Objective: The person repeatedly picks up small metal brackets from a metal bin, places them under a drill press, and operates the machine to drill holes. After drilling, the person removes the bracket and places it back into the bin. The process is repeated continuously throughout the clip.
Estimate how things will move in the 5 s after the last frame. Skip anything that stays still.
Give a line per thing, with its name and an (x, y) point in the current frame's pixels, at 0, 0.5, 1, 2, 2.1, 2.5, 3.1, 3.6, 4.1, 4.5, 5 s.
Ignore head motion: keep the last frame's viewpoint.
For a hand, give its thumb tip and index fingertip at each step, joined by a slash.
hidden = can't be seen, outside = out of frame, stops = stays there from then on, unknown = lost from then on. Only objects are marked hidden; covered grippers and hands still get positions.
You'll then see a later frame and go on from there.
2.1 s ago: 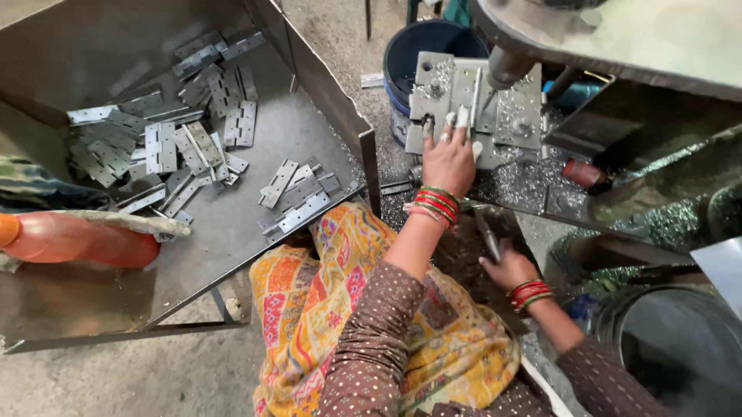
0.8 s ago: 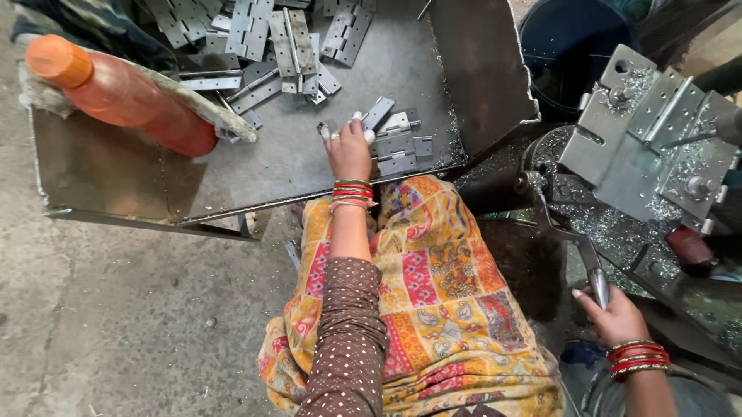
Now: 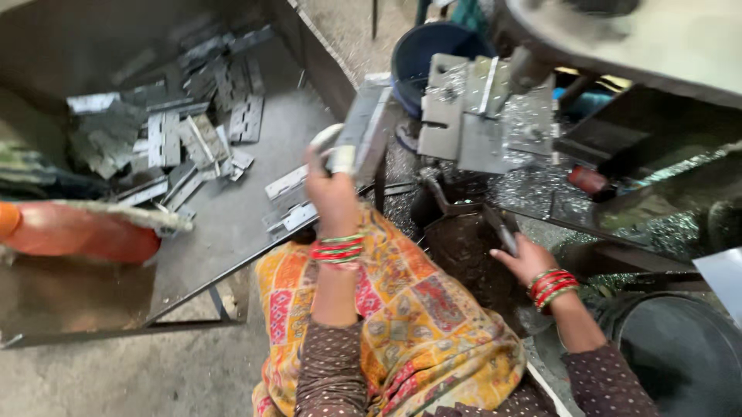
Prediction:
steel butt hinge: (364, 125) (482, 150) (481, 131) (482, 114) (481, 116) (488, 101) (487, 86) (485, 90) (489, 86) (487, 167) (485, 137)
metal drill press lever: (504, 234) (496, 234) (491, 240) (488, 245) (488, 244) (494, 240) (491, 243) (497, 232) stops
left hand: (343, 154)/(337, 142) (478, 189)/(470, 171) (473, 166)/(467, 155) (477, 151)/(468, 140) (477, 155)/(467, 141) (477, 144)/(473, 131) (474, 133)/(472, 131) (476, 164)/(471, 160) (474, 133)/(469, 118) (476, 193)/(476, 180) (493, 145)/(489, 139)
right hand: (494, 252)/(514, 249) (486, 251)/(508, 248) (482, 257)/(504, 248) (480, 257)/(499, 253) (477, 258)/(497, 251) (484, 255)/(506, 251) (483, 258)/(504, 249) (489, 250)/(512, 245) stops

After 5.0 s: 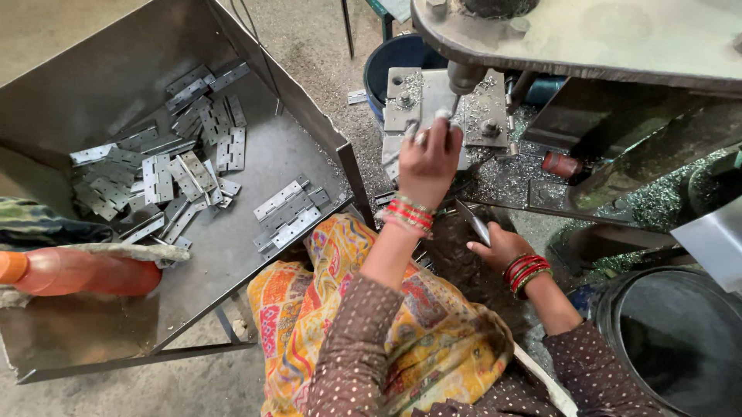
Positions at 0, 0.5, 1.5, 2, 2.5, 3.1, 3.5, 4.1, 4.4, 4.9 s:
steel butt hinge: (438, 137) (433, 141) (442, 133) (441, 126) (441, 120) (444, 103) (443, 85) stops
steel butt hinge: (293, 224) (293, 224) (293, 224) (293, 224) (293, 224) (293, 224) (293, 224) (294, 219) (299, 217) (300, 207)
metal drill press lever: (478, 227) (478, 224) (479, 233) (482, 225) (478, 236) (480, 236) (480, 240) (506, 225) stops
left hand: (451, 143)/(445, 138) (438, 169)/(416, 152) (444, 164)/(437, 153) (442, 160)/(438, 154) (441, 163)/(437, 152) (444, 155)/(442, 150) (448, 148)/(445, 147) (295, 221)/(270, 205) (296, 227)/(265, 211) (287, 225)/(281, 211)
right hand: (470, 245)/(492, 237) (470, 245)/(493, 236) (469, 249)/(490, 243) (470, 247)/(493, 235) (467, 252)/(489, 241) (472, 252)/(494, 243) (468, 253)/(487, 246) (494, 244)/(518, 239) (499, 244)/(517, 240) (494, 243)/(512, 239)

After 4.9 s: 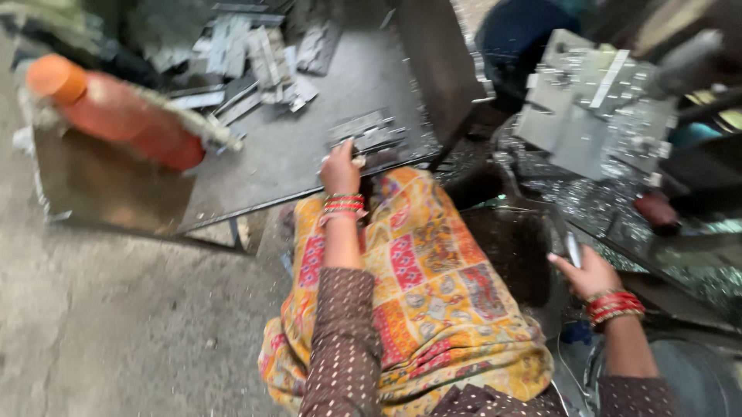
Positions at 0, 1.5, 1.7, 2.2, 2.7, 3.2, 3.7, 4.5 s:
steel butt hinge: (377, 142) (589, 132) (585, 126) (592, 114) (603, 99) (608, 81) (589, 169) (561, 140)
metal drill press lever: (572, 247) (530, 248) (549, 236) (534, 245) (531, 249) (528, 247) (548, 238) (545, 238)
left hand: (352, 156)/(352, 138) (554, 168)/(554, 153) (557, 162)/(556, 148) (559, 159)/(556, 147) (564, 143)/(564, 130) (567, 126)/(566, 118) (564, 198)/(568, 182) (542, 167)/(526, 141)
right hand: (551, 258)/(567, 260) (516, 256)/(535, 255) (532, 254)/(557, 249) (521, 258)/(545, 253) (515, 258)/(536, 259) (515, 261)/(532, 259) (532, 253)/(554, 252) (532, 253)/(554, 252)

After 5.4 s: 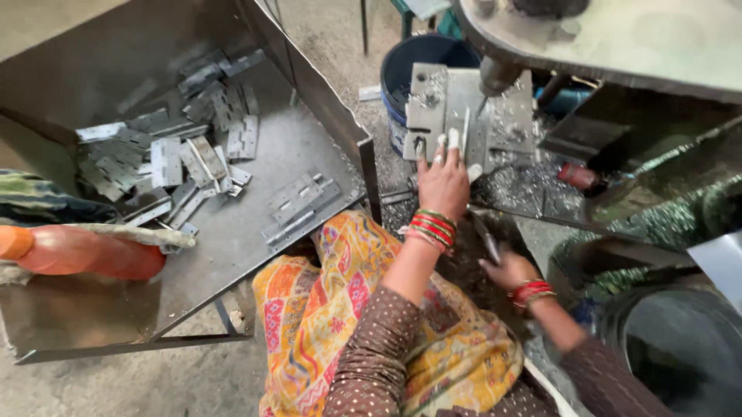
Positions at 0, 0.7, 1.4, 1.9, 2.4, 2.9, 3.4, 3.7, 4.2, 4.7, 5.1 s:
steel butt hinge: (465, 136) (465, 116) (468, 94) (468, 90) (468, 90) (468, 90) (468, 90) (468, 90) (469, 84) (470, 79) (469, 67)
steel butt hinge: (300, 199) (300, 199) (300, 199) (300, 199) (304, 189) (307, 191) (457, 174) (465, 160) (464, 138) (466, 134) (465, 117)
metal drill press lever: (489, 243) (493, 231) (494, 238) (509, 242) (528, 234) (515, 235) (495, 238) (489, 236) (493, 233) (488, 245) (486, 246)
left hand: (460, 170)/(456, 159) (462, 162)/(459, 152) (460, 142)/(459, 141) (387, 175)/(380, 164) (288, 206)/(274, 194) (293, 201)/(287, 196) (490, 206)/(492, 192) (476, 198)/(484, 182) (456, 173)/(454, 160) (460, 174)/(455, 161) (464, 156)/(456, 145)
right hand: (479, 256)/(500, 249) (484, 252)/(506, 244) (484, 255)/(507, 249) (490, 254)/(511, 250) (515, 252)/(531, 252) (502, 251)/(516, 251) (484, 251)/(502, 246) (481, 252)/(502, 248) (486, 253)/(507, 243) (478, 262)/(500, 251) (479, 261)/(498, 255)

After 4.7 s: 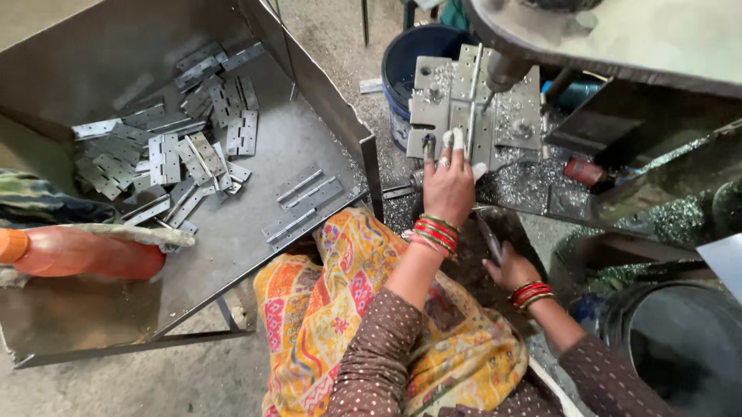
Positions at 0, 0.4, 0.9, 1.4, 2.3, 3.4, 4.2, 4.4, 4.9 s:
steel butt hinge: (471, 130) (470, 111) (473, 100) (473, 88) (475, 89) (489, 150) (462, 132) (474, 135) (471, 130)
left hand: (465, 171)/(460, 157) (469, 152)/(461, 141) (471, 141)/(465, 129) (464, 132)/(462, 129) (459, 146)/(456, 136) (475, 162)/(471, 150) (460, 163)/(440, 142) (469, 168)/(464, 156) (465, 167)/(459, 158)

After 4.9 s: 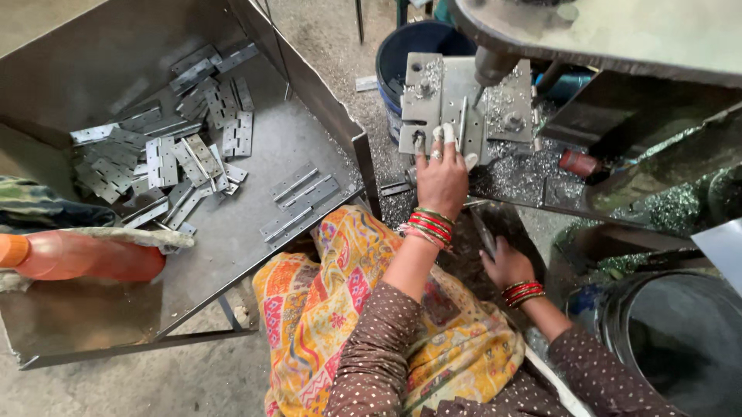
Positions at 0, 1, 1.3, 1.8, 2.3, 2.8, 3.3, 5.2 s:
steel butt hinge: (463, 125) (467, 95) (467, 93) (465, 76) (465, 76) (465, 76) (465, 76) hidden
steel butt hinge: (315, 197) (315, 197) (315, 197) (315, 197) (316, 192) (321, 190) (302, 181) (283, 193)
metal drill press lever: (486, 237) (489, 237) (493, 229) (498, 239) (520, 230) (531, 229) (530, 230) hidden
left hand: (458, 162)/(452, 153) (463, 143)/(459, 136) (458, 143)/(456, 132) (453, 152)/(450, 144) (324, 194)/(312, 179) (327, 187)/(324, 176) (316, 177)/(310, 165) (413, 216)/(404, 203)
right hand: (477, 251)/(496, 243) (479, 246)/(501, 243) (481, 248)/(505, 238) (479, 250)/(498, 238) (505, 246)/(520, 247) (517, 247)/(530, 248) (516, 247)/(529, 248) unknown

